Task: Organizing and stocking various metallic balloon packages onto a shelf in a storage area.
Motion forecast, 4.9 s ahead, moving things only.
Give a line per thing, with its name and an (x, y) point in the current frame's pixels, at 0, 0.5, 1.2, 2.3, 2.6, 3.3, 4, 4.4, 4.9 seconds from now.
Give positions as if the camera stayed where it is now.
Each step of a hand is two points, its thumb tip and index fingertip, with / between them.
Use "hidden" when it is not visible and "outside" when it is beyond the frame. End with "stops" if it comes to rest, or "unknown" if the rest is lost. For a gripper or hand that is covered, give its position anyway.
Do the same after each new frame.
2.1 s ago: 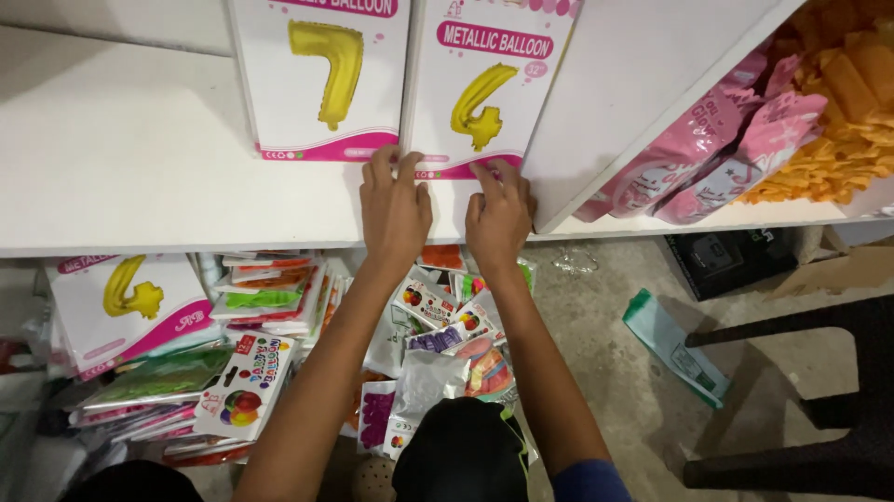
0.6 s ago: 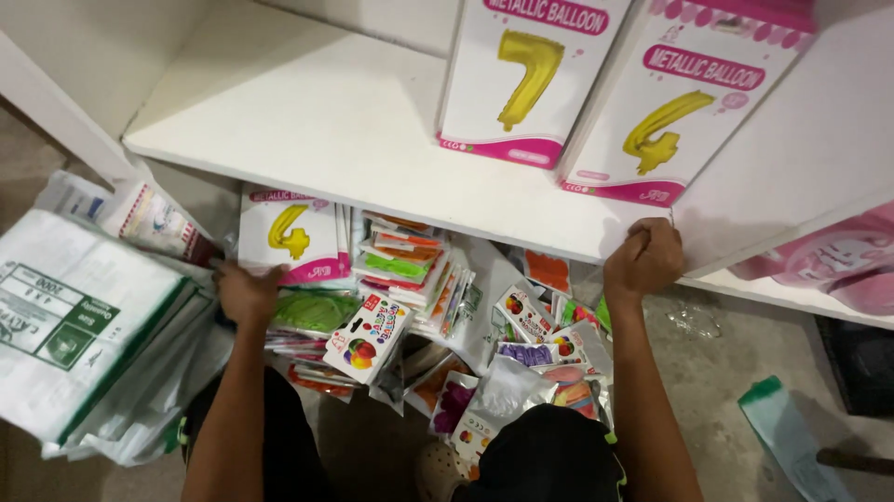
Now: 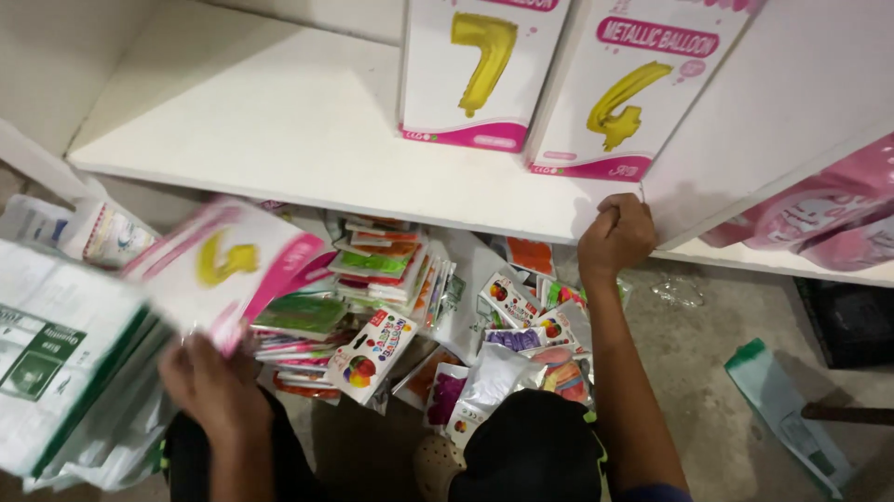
gold number 4 balloon package: (226, 265) (617, 143) (584, 73) (629, 92) (629, 92) (629, 92) (629, 92) hidden hidden
gold number 5 balloon package: hidden (274, 244) (274, 244) (274, 244) (271, 239) (220, 254) (628, 104) (642, 107) (626, 101)
left hand: (197, 336)/(196, 335) (504, 185)/(496, 182) (510, 137)/(505, 135) (445, 257)/(451, 241) (267, 250)/(205, 252) (201, 291)/(185, 291) (538, 186)/(528, 170) (546, 181)/(546, 174) (536, 202)/(543, 180)
right hand: (616, 208)/(605, 208) (619, 213)/(619, 206) (631, 229)/(637, 199) (605, 217)/(594, 200) (597, 222)/(591, 206) (601, 224)/(597, 205) (600, 230)/(597, 214) (601, 233)/(598, 208) (588, 222)/(583, 188)

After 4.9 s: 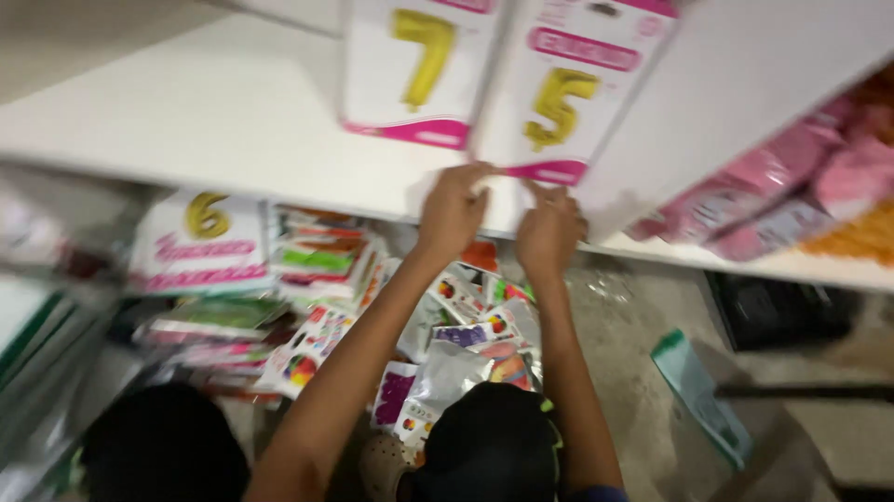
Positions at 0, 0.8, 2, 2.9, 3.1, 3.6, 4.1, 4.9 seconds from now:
gold number 6/9 balloon package: (205, 229) (192, 229) (455, 133) (491, 85) (356, 61) (412, 62) (421, 59) (414, 51)
left hand: (482, 194)/(488, 173) (198, 272)/(116, 266) (410, 229)/(400, 211) (408, 135)/(403, 129) (306, 117)/(293, 117) (353, 109)/(319, 87) (380, 136)/(331, 80) (199, 294)/(192, 255)
right hand: (531, 214)/(526, 182) (532, 207)/(532, 209) (523, 218)/(530, 214) (522, 223)/(521, 206) (521, 222)/(519, 206) (523, 223)/(523, 205) (422, 179)/(425, 156) (420, 167)/(422, 149)

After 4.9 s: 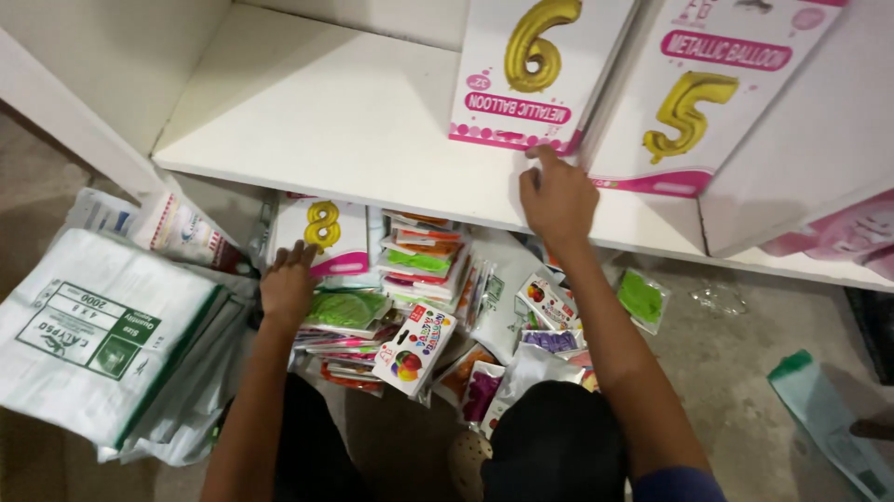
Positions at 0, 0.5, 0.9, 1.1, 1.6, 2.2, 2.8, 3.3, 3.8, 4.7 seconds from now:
gold number 8 balloon package: (323, 226) (314, 229) (187, 341) (169, 316) (559, 82) (528, 66) stops
gold number 1 balloon package: hidden hidden (324, 226) (324, 226) (324, 226) (324, 226) (324, 226) (324, 226) (321, 226) (169, 268)
left hand: (317, 282)/(314, 248) (273, 283)/(284, 257) (194, 442)/(182, 432) (216, 413)/(176, 405) (487, 167)/(514, 131) (480, 167)/(500, 136) (480, 165)/(451, 98) (401, 218)/(394, 200) (331, 279)/(314, 235) (220, 329)/(213, 317)
right hand: (530, 171)/(532, 154) (531, 170)/(534, 153) (532, 173)/(533, 158) (532, 174)/(534, 160) (528, 185)/(538, 176) (553, 164)/(551, 149) (536, 169)/(534, 149) (538, 170)/(533, 164) (536, 166)/(531, 164) (531, 174)/(531, 169)

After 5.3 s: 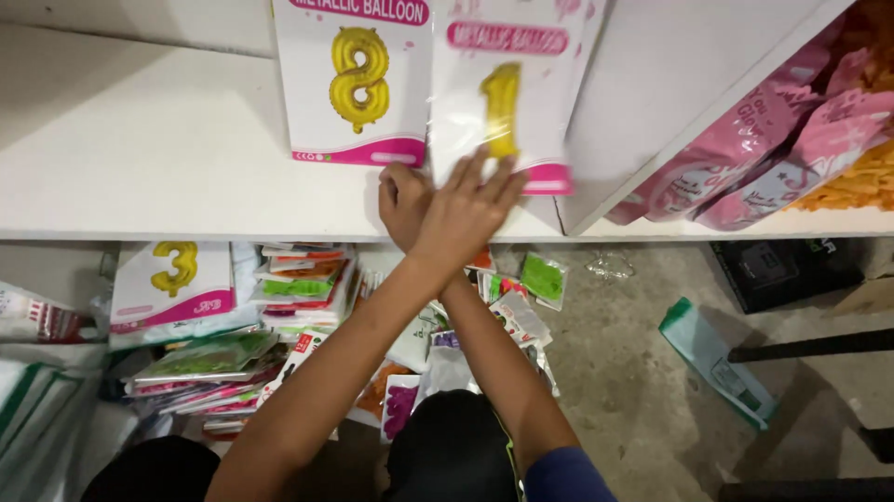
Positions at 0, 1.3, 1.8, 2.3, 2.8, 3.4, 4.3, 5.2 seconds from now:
left hand: (506, 199)/(525, 168) (481, 149)/(526, 109) (486, 150)/(517, 112) (468, 140)/(444, 78) (474, 140)/(445, 74) (386, 95)/(281, 50) (342, 116)/(250, 78) (284, 234)/(229, 207)
right hand: (385, 178)/(386, 176) (342, 210)/(346, 188) (343, 208)/(349, 193) (347, 210)/(353, 191) (349, 211)/(353, 189) (360, 218)/(367, 186) (402, 168)/(432, 121) (395, 164)/(394, 154)

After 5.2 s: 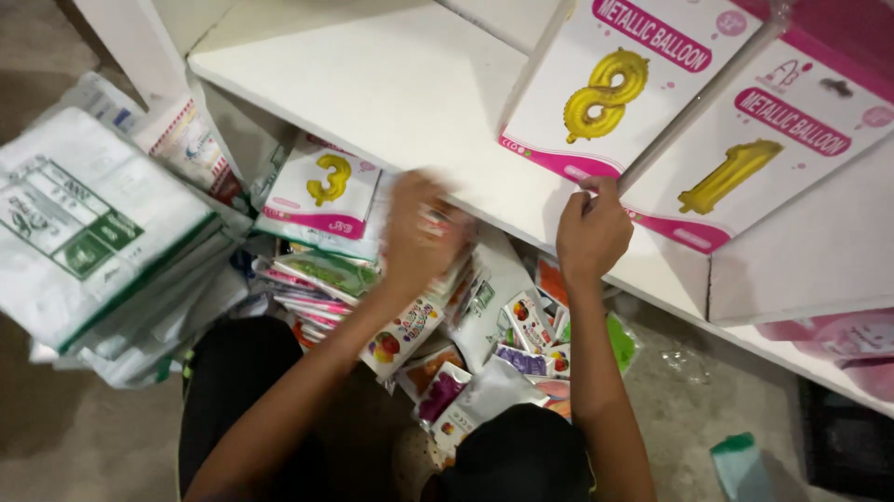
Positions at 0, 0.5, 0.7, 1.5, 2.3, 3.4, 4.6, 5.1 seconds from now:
gold number 3 balloon package: (328, 181) (330, 199) (324, 193) (301, 269) (748, 189) (740, 164) (749, 167) (749, 167)
gold number 3 balloon package: hidden hidden hidden hidden (333, 202) (333, 202) (317, 210) (340, 388)
left hand: (458, 217)/(434, 177) (327, 230)/(269, 198) (313, 228)/(258, 197) (393, 357)/(380, 328) (637, 213)/(634, 206) (536, 255)/(528, 241) (290, 244)/(266, 239) (246, 414)/(236, 386)
right hand: (582, 196)/(584, 187) (579, 194)/(580, 189) (581, 195)/(581, 191) (578, 202)/(583, 198) (674, 245)/(681, 236) (685, 226)/(709, 220) (694, 229)/(706, 226) (693, 233)/(703, 229)

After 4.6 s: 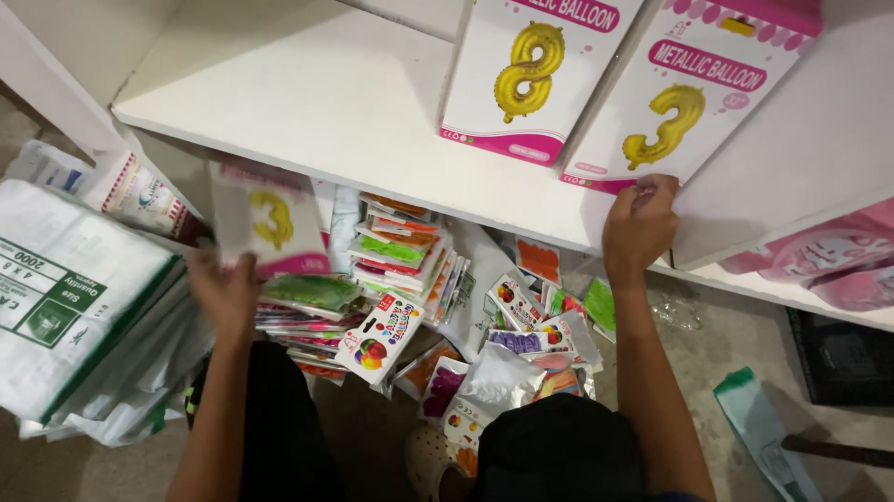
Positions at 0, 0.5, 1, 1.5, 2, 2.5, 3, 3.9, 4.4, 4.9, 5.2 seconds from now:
gold number 3 balloon package: (271, 220) (322, 395) (420, 207) (551, 63) (653, 124) (665, 124) (667, 125) (667, 125) (667, 125) hidden hidden
gold number 1 balloon package: hidden (288, 199) (288, 199) (288, 199) (288, 199) (288, 199) (288, 199) (282, 204) (405, 333) (647, 135) (660, 132)
left hand: (247, 259)/(222, 257) (228, 436)/(213, 410) (365, 282)/(363, 270) (488, 140)/(477, 129) (553, 186)/(551, 141) (562, 198)/(578, 133) (272, 199)/(248, 190) (238, 241)/(226, 233) (382, 406)/(396, 393) (565, 192)/(559, 174) (588, 195)/(574, 147)
right hand: (635, 187)/(645, 182) (635, 191)/(643, 186) (626, 197)/(640, 184) (624, 198)/(636, 187) (615, 188)/(630, 179) (615, 188)/(639, 167) (615, 187)/(634, 169) (627, 190)/(640, 174) (630, 191)/(645, 175) (659, 202)/(678, 204) (632, 195)/(633, 198)

